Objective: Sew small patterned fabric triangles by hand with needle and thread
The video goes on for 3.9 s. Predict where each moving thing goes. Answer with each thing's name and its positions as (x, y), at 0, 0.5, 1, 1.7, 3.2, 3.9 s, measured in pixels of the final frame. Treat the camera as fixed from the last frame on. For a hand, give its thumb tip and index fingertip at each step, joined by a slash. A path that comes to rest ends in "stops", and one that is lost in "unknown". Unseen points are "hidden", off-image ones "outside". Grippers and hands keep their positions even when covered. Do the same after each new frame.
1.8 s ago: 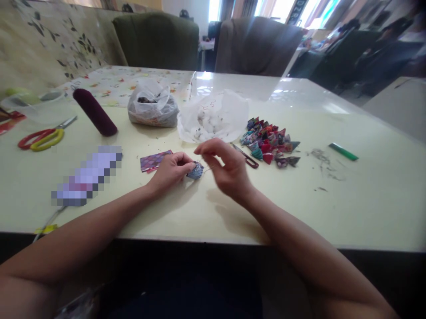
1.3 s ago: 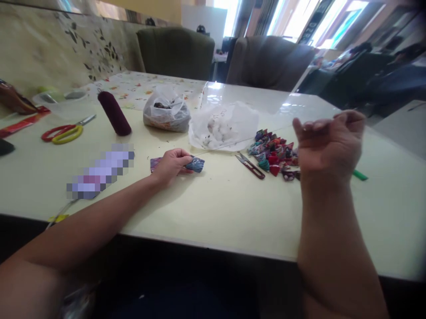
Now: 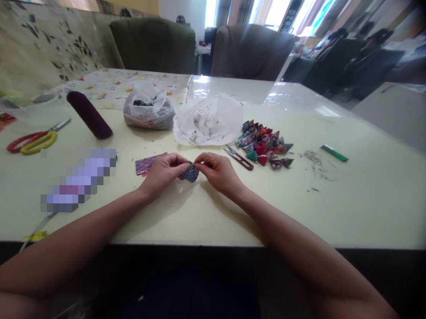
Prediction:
blue patterned fabric piece: (191, 173) (189, 173) (191, 174) (190, 171) (195, 185) (196, 191)
sewing needle with thread: (194, 164) (193, 164) (193, 164) (194, 162) (212, 158) (258, 131)
left hand: (192, 165)/(190, 166) (193, 166)/(190, 167) (192, 167)/(189, 167) (193, 162)/(189, 163) (202, 181)/(199, 180) (200, 187)/(194, 184)
right hand: (196, 165)/(196, 168) (196, 167)/(192, 166) (196, 167)/(194, 171) (196, 164)/(199, 169) (216, 136)/(221, 144) (263, 123)/(265, 126)

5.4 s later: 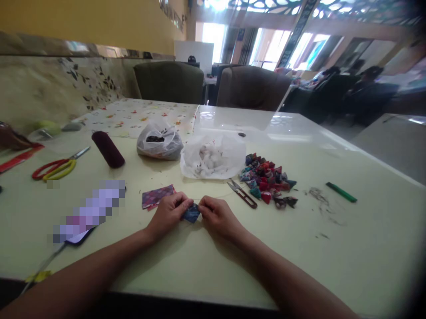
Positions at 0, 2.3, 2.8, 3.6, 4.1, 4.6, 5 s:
blue patterned fabric piece: (192, 214) (188, 213) (188, 213) (188, 213) (189, 211) (187, 206) (195, 187)
sewing needle with thread: (199, 207) (218, 198) (218, 198) (218, 198) (218, 198) hidden hidden

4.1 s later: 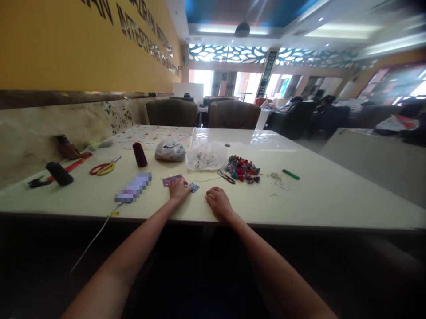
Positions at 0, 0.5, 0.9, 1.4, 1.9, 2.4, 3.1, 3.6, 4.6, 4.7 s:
blue patterned fabric piece: (193, 188) (192, 181) (196, 170) (198, 172) (200, 174) (184, 159) (192, 166) (199, 173) stops
left hand: (191, 188)/(188, 187) (192, 181)/(190, 181) (200, 172)/(198, 172) (199, 169)/(199, 171) (201, 173)/(201, 175) (184, 157)/(183, 158) (193, 163)/(190, 164) (201, 170)/(199, 173) (200, 173)/(202, 176) (200, 172)/(203, 176)
right hand: (207, 197)/(205, 195) (195, 177)/(195, 174) (199, 168)/(201, 173) (200, 171)/(199, 170) (200, 170)/(201, 172) (210, 166)/(211, 169) (208, 163)/(207, 163) (199, 169)/(200, 168) (201, 171)/(202, 175) (200, 171)/(202, 175)

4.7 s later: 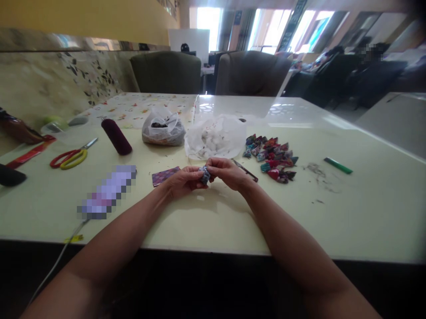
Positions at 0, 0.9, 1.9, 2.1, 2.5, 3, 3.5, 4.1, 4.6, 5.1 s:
blue patterned fabric piece: (206, 175) (199, 169) (198, 165) (203, 162) (201, 165) (206, 163) (197, 165) (195, 161) (198, 164) (198, 163)
left hand: (206, 173)/(210, 176) (204, 167)/(197, 167) (202, 164)/(196, 162) (201, 161)/(200, 161) (204, 164)/(198, 166) (209, 169)/(207, 168) (200, 164)/(192, 164) (195, 160)/(189, 162) (197, 163)/(194, 164) (197, 163)/(192, 164)
right hand: (207, 168)/(209, 173) (200, 170)/(205, 173) (197, 169)/(202, 171) (202, 165)/(207, 166) (202, 166)/(203, 168) (205, 162)/(209, 164) (197, 168)/(202, 170) (197, 166)/(201, 170) (203, 164)/(206, 170) (203, 163)/(208, 169)

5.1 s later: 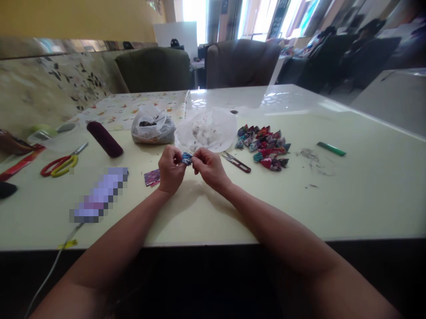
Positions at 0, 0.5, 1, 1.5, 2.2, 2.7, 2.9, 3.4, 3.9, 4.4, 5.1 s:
blue patterned fabric piece: (187, 159) (186, 159) (187, 158) (190, 159) (196, 159) (195, 162) (194, 163) (195, 160) (199, 158) (186, 159) (177, 153)
left hand: (186, 158)/(180, 161) (185, 158)/(178, 160) (192, 158)/(181, 156) (193, 159)/(183, 158) (194, 162)/(191, 164) (192, 162)/(194, 160) (192, 164)/(192, 164) (197, 163)/(194, 161) (201, 166)/(194, 169) (187, 151)/(183, 155) (174, 147)/(172, 150)
right hand: (191, 158)/(197, 164) (191, 161)/(196, 165) (193, 158)/(197, 163) (196, 156)/(200, 160) (201, 156)/(203, 159) (200, 156)/(202, 160) (198, 158)/(201, 161) (199, 155)/(202, 160) (202, 151)/(205, 156) (189, 156)/(190, 164) (188, 165)/(190, 170)

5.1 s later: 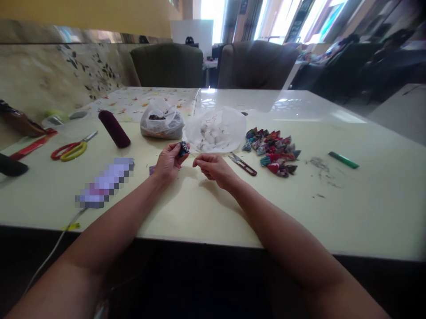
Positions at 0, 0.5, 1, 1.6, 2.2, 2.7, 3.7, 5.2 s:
blue patterned fabric piece: (184, 149) (196, 158) (199, 157) (194, 158) (195, 157) (190, 150) (143, 139) (188, 150)
left hand: (181, 142)/(180, 145) (197, 153)/(195, 151) (200, 155)/(197, 153) (205, 162)/(199, 166) (204, 165)/(200, 165) (190, 147)/(187, 149) (143, 133)/(139, 135) (196, 153)/(193, 149)
right hand: (194, 161)/(195, 166) (200, 153)/(201, 154) (203, 155)/(205, 156) (201, 155)/(204, 160) (202, 153)/(207, 159) (192, 162)/(194, 160) unknown

